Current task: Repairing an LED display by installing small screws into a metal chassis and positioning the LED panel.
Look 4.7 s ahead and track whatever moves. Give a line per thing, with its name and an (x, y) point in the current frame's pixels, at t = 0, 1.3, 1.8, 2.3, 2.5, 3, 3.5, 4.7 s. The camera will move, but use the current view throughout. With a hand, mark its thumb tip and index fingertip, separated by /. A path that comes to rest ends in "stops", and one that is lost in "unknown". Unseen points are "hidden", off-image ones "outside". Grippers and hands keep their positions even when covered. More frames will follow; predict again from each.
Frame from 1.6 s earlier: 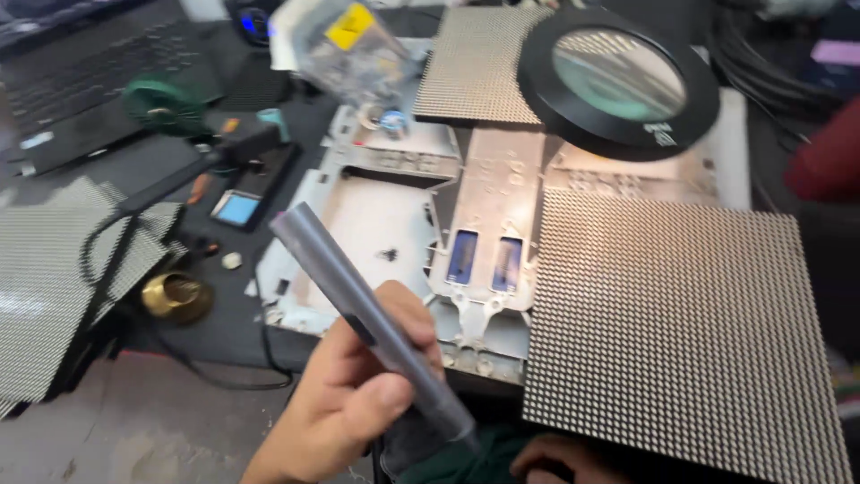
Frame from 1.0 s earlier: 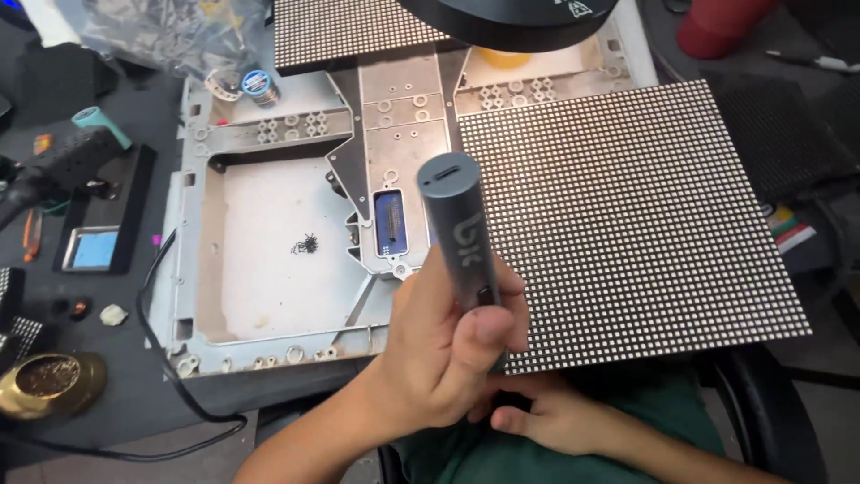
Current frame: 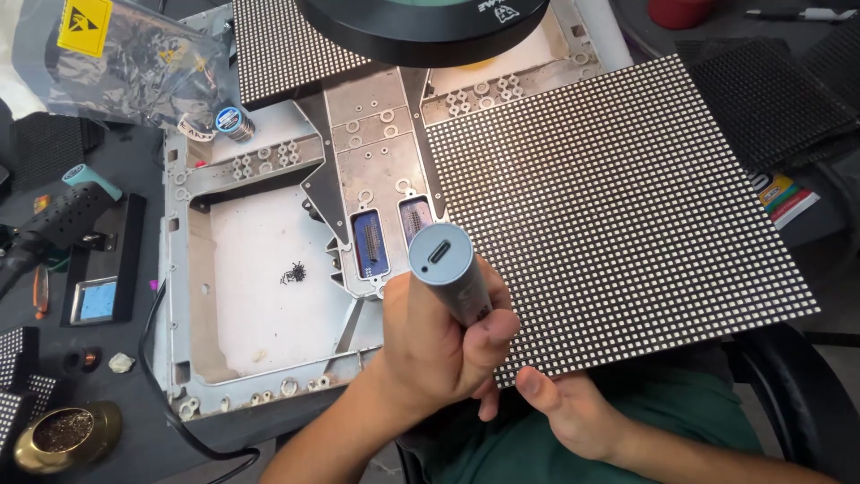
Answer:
grey electric screwdriver: (461, 286) (493, 313) (477, 323) (557, 351) (558, 345) (571, 358) (579, 368) (425, 379)
left hand: (504, 323)/(494, 300) (525, 333)/(509, 308) (538, 362)/(532, 304) (610, 404)/(598, 338) (611, 393)/(598, 341) (617, 398)/(605, 335) (619, 398)/(597, 336) (505, 416)/(508, 355)
right hand: (521, 371)/(479, 361) (520, 377)/(496, 406) (519, 381)/(493, 371) (524, 385)/(502, 362) (528, 381)/(499, 362) (529, 394)/(523, 388) (529, 470)/(516, 450) (539, 358)/(495, 378)

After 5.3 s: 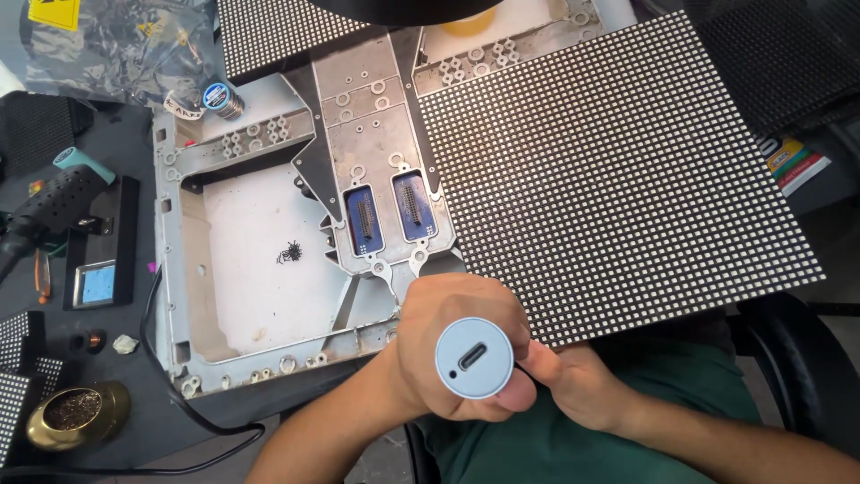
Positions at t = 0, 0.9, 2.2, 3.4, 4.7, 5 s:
grey electric screwdriver: (484, 358) (500, 372) (518, 382) (494, 399) (420, 400) (427, 363)
left hand: (527, 394)/(515, 334) (542, 385)/(519, 340) (526, 391)/(536, 355) (516, 397)/(522, 366) (471, 434)/(476, 356) (473, 383)/(471, 342)
right hand: (522, 344)/(489, 341) (532, 349)/(542, 398) (524, 346)/(488, 345) (507, 377)/(500, 359) (482, 377)/(486, 359) (477, 384)/(478, 347)

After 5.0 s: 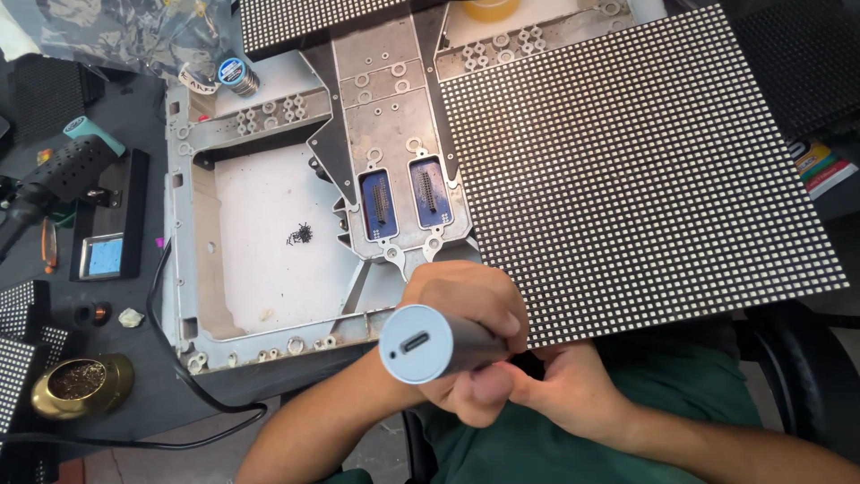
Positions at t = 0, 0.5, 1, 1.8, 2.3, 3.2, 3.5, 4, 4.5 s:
grey electric screwdriver: (460, 346) (472, 354) (477, 345) (418, 201) (446, 182) (455, 189) (461, 188) (476, 201) (349, 211)
left hand: (508, 368)/(505, 326) (515, 382)/(519, 329) (523, 376)/(520, 326) (498, 240)/(479, 214) (504, 215)/(470, 184) (503, 218)/(467, 190) (510, 220)/(470, 200) (512, 227)/(466, 214) (402, 235)/(407, 208)
right hand: (492, 373)/(494, 336) (493, 375)/(497, 346) (492, 379)/(493, 344) (506, 350)/(486, 359) (497, 362)/(481, 375) (491, 364)/(474, 371) (492, 363)/(476, 372) (491, 367)/(479, 387) (499, 371)/(474, 384)

